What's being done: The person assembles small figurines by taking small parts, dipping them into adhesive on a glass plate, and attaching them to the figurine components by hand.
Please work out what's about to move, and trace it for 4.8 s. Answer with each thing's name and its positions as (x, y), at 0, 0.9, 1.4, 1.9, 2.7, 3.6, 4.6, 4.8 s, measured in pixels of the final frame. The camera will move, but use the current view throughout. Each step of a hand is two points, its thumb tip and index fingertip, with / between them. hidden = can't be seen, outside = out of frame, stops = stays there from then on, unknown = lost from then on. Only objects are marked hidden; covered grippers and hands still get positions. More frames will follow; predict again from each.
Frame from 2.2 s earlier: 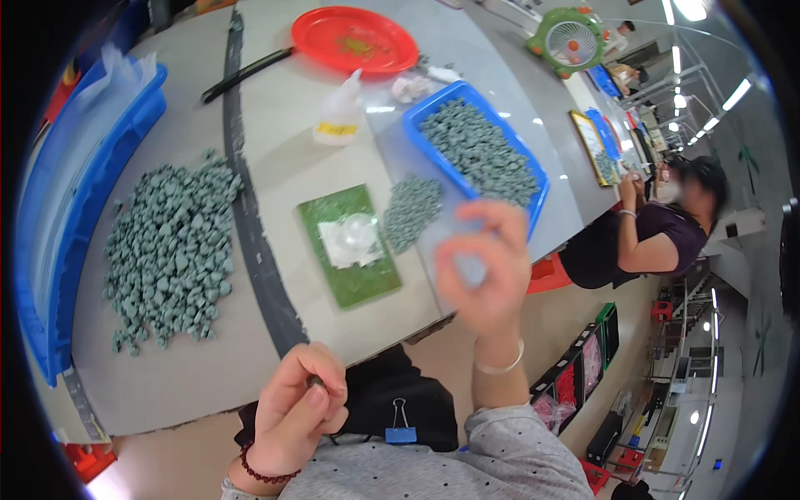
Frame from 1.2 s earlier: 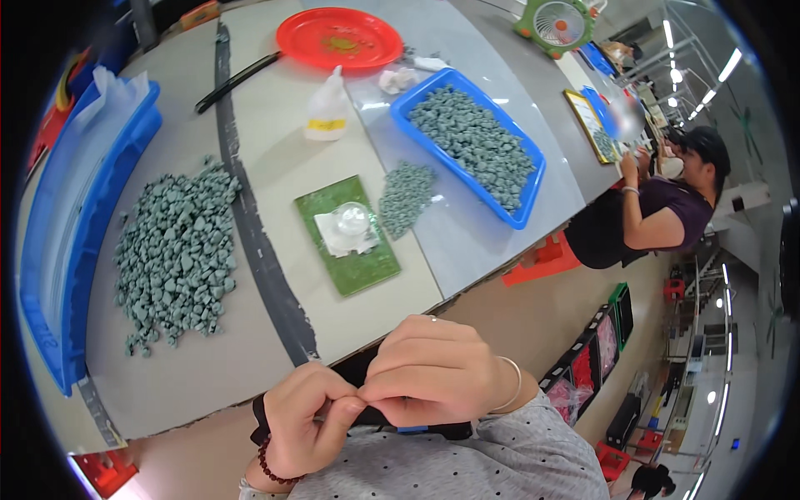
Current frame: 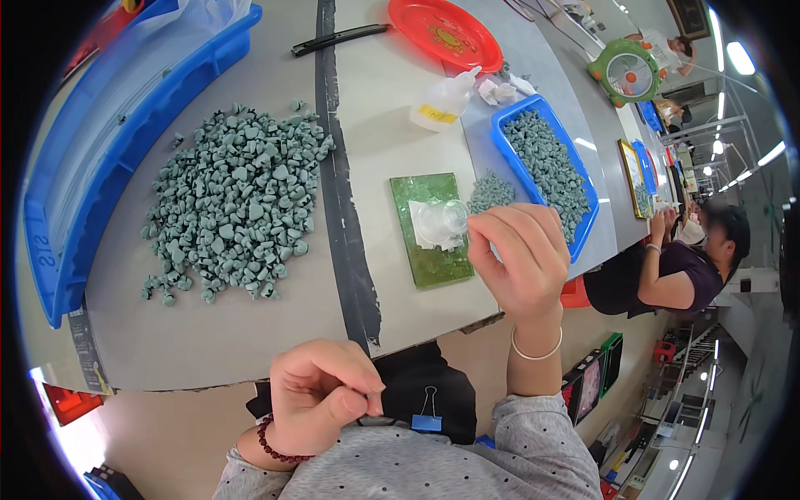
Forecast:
left hand: (357, 407)/(365, 394) (391, 393)/(372, 379) (399, 401)/(376, 395) (400, 389)/(387, 376) (351, 341)/(339, 345) (407, 368)/(397, 363) (374, 372)/(360, 384) (375, 371)/(360, 382)
right hand: (487, 225)/(486, 223) (419, 369)/(421, 364) (404, 386)/(416, 385) (406, 387)/(407, 359) (527, 226)/(532, 219) (451, 373)/(458, 377) (426, 386)/(437, 383) (426, 384)/(437, 381)

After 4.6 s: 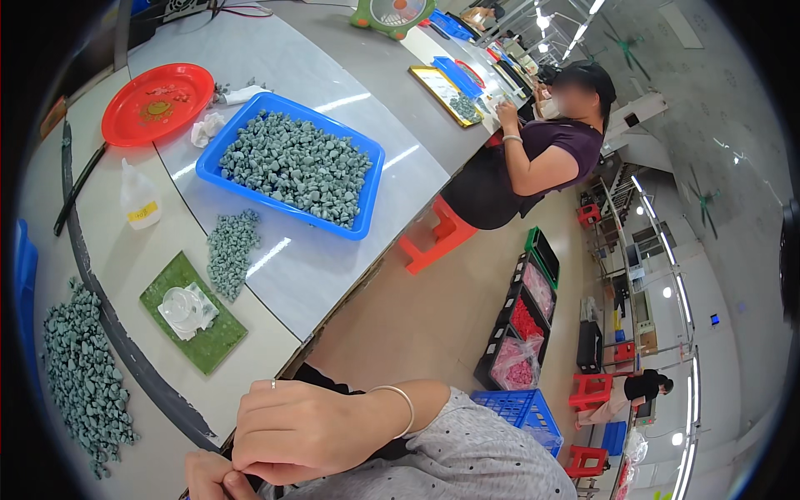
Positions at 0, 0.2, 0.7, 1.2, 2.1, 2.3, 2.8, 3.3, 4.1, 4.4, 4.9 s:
grey-green figurine component: hidden hidden hidden (232, 499) (230, 469) (231, 468) (230, 472) hidden hidden hidden hidden
left hand: (223, 464)/(232, 473) (223, 463)/(232, 471) (202, 476)/(206, 459) (233, 499)/(230, 481) (239, 472)/(215, 479) (244, 469)/(223, 476) (235, 486)/(212, 469) outside/(212, 477) (160, 445)/(108, 428) (174, 429)/(133, 359) (141, 364)/(133, 349)
right hand: (255, 461)/(253, 459) (254, 460)/(252, 458) (254, 427)/(251, 432) (223, 285)/(208, 291) (240, 446)/(225, 451) (237, 450)/(225, 453) (243, 473)/(224, 456) (338, 204)/(349, 185) (271, 242)/(271, 234) (280, 251)/(278, 244) (281, 249)/(280, 245)

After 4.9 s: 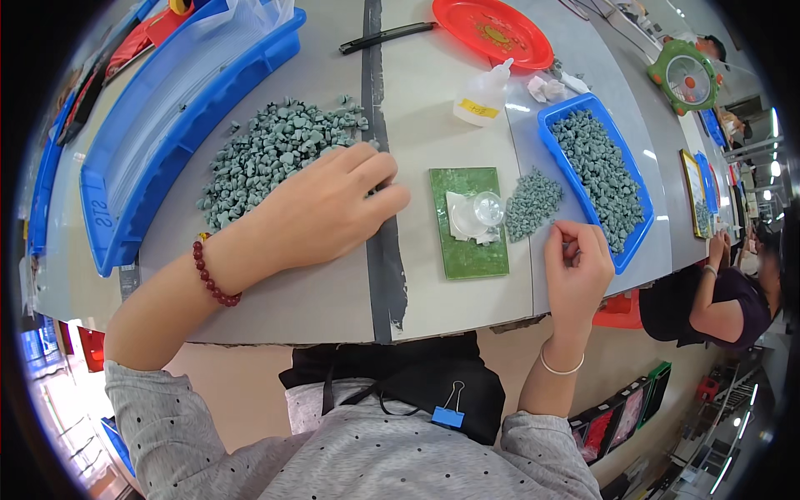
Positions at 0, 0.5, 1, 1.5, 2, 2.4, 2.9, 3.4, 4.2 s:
handful of grey-green figurine components: hidden hidden (190, 245) (312, 280) (414, 348) (417, 366) (391, 354) (379, 371) (369, 349)
tiny grey-green part: hidden hidden hidden hidden hidden (465, 354) (531, 228) (506, 220) (472, 357)
left hand: (375, 215)/(382, 198) (364, 185)/(353, 174) (180, 194)/(177, 204) (298, 225)/(299, 232) (448, 350)/(452, 350) (441, 356)/(447, 353) (395, 330)/(412, 342) (398, 336)/(427, 350) (420, 360)/(426, 331)
right hand: (560, 230)/(562, 227) (559, 224)/(564, 221) (561, 218)/(563, 216) (568, 250)/(572, 239) (460, 356)/(468, 339) (471, 348)/(470, 338) (533, 243)/(540, 234) (519, 220)/(520, 214) (466, 354)/(471, 340)

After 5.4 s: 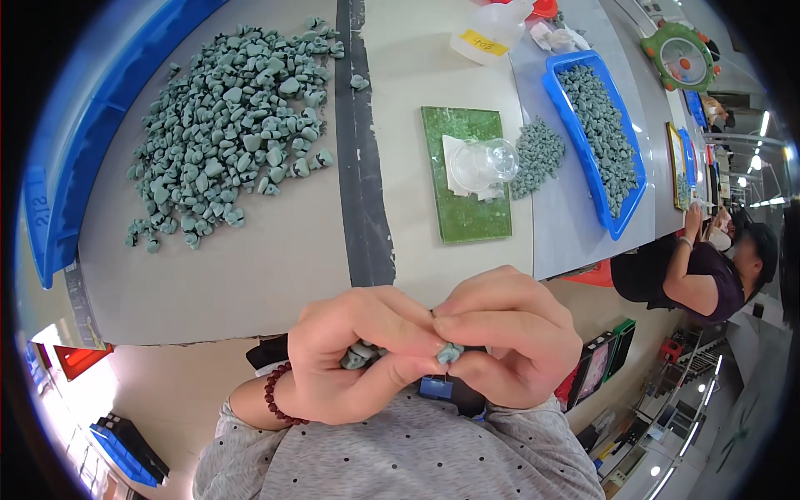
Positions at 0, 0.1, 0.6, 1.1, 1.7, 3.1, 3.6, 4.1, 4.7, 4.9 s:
handful of grey-green figurine components: (361, 355) (380, 351) (384, 363) (390, 352) (397, 340) (406, 362) (405, 357) (404, 350) (379, 342) (364, 347)
grey-green figurine component: (448, 354) (456, 360) (474, 349) (470, 367) (478, 354) hidden hidden hidden hidden hidden
tiny grey-green part: hidden hidden hidden hidden hidden (469, 353) hidden hidden hidden (523, 203)
left hand: (439, 369)/(420, 349) (451, 381)/(421, 350) (464, 366)/(445, 339) (440, 374)/(442, 370) (464, 354)/(442, 336) (454, 337)/(443, 353) (442, 335)/(431, 352) (400, 316)/(434, 359) (431, 366)/(418, 349) (381, 366)/(353, 327)
right hand: (443, 353)/(449, 326) (445, 367)/(451, 332) (463, 349)/(493, 323) (477, 387)/(504, 387) (457, 357)/(462, 327) (459, 351)/(474, 338) (463, 350)/(469, 332) (551, 215)/(570, 207) (530, 179)/(535, 174) (542, 207)/(559, 199)

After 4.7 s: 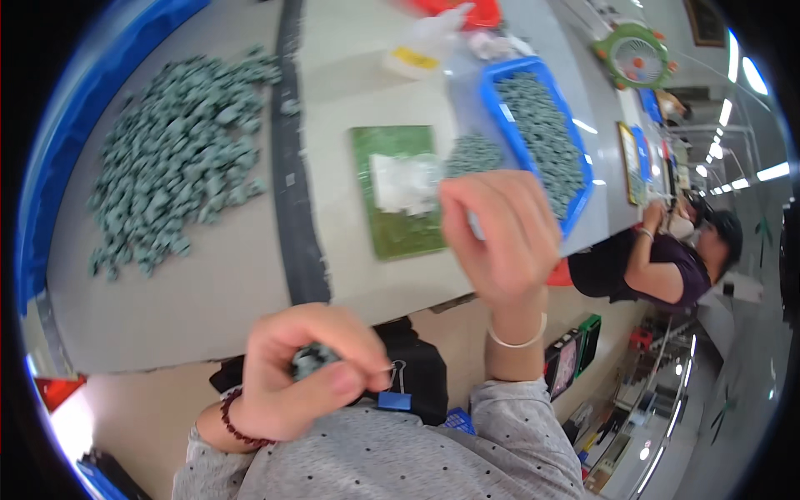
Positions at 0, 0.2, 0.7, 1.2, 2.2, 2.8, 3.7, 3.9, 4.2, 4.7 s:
handful of grey-green figurine components: (314, 361) (303, 367) (289, 389) (317, 404) hidden (352, 391) (343, 359) (336, 355) (372, 354) (364, 370)
grey-green figurine component: hidden hidden (324, 377) (391, 381) (415, 390) (431, 364) hidden hidden hidden hidden
tiny grey-green part: hidden (447, 216) (386, 377) (408, 379) hidden hidden hidden hidden hidden hidden
left hand: (360, 381)/(355, 365) (318, 383)/(294, 348) (322, 404)/(295, 357) (392, 392)/(361, 380) (393, 385)/(395, 390) (414, 374)/(409, 366) (381, 353)/(402, 372) (371, 347)/(400, 357) (411, 351)/(409, 349) (412, 359)/(402, 364)
right hand: (459, 190)/(460, 186) (469, 217)/(482, 209) (401, 373)/(414, 364) (403, 368)/(416, 363) (413, 385)/(423, 382) (424, 360)/(432, 335) (508, 178)/(509, 173) (513, 191)/(519, 189) (441, 340)/(448, 335) (430, 351)/(435, 337)

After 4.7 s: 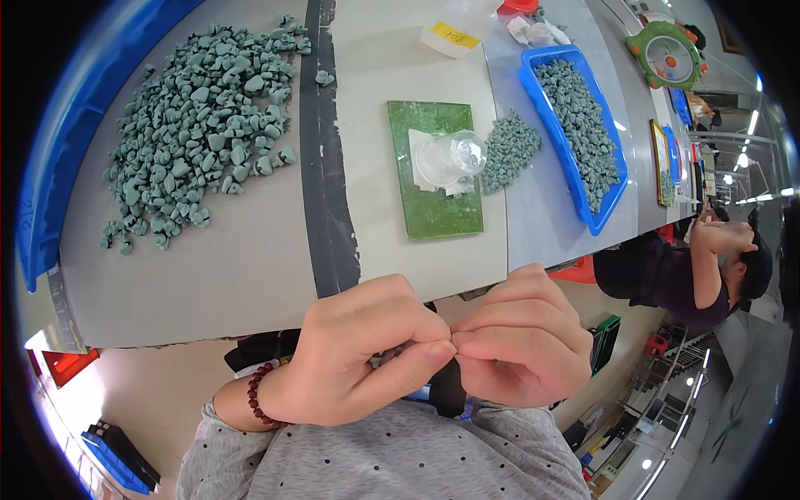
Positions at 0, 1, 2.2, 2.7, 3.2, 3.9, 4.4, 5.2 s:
handful of grey-green figurine components: (385, 357) (352, 343) (339, 390) (320, 349) (396, 338) (398, 345) (400, 349) hidden
grey-green figurine component: hidden (413, 350) (418, 364) (375, 343) (441, 336) hidden hidden hidden
left hand: (436, 349)/(425, 353) (404, 364)/(413, 344) (413, 374)/(398, 367) (368, 337)/(321, 318) (421, 324)/(398, 331) (367, 269)/(372, 307) (407, 302)/(409, 305) (354, 302)/(368, 344)
right hand: (455, 342)/(462, 329) (516, 238)/(532, 239) (426, 357)/(441, 348) (415, 362)/(423, 334) (465, 358)/(468, 323) (537, 184)/(551, 172) (523, 186)/(537, 145) (516, 172)/(523, 162)

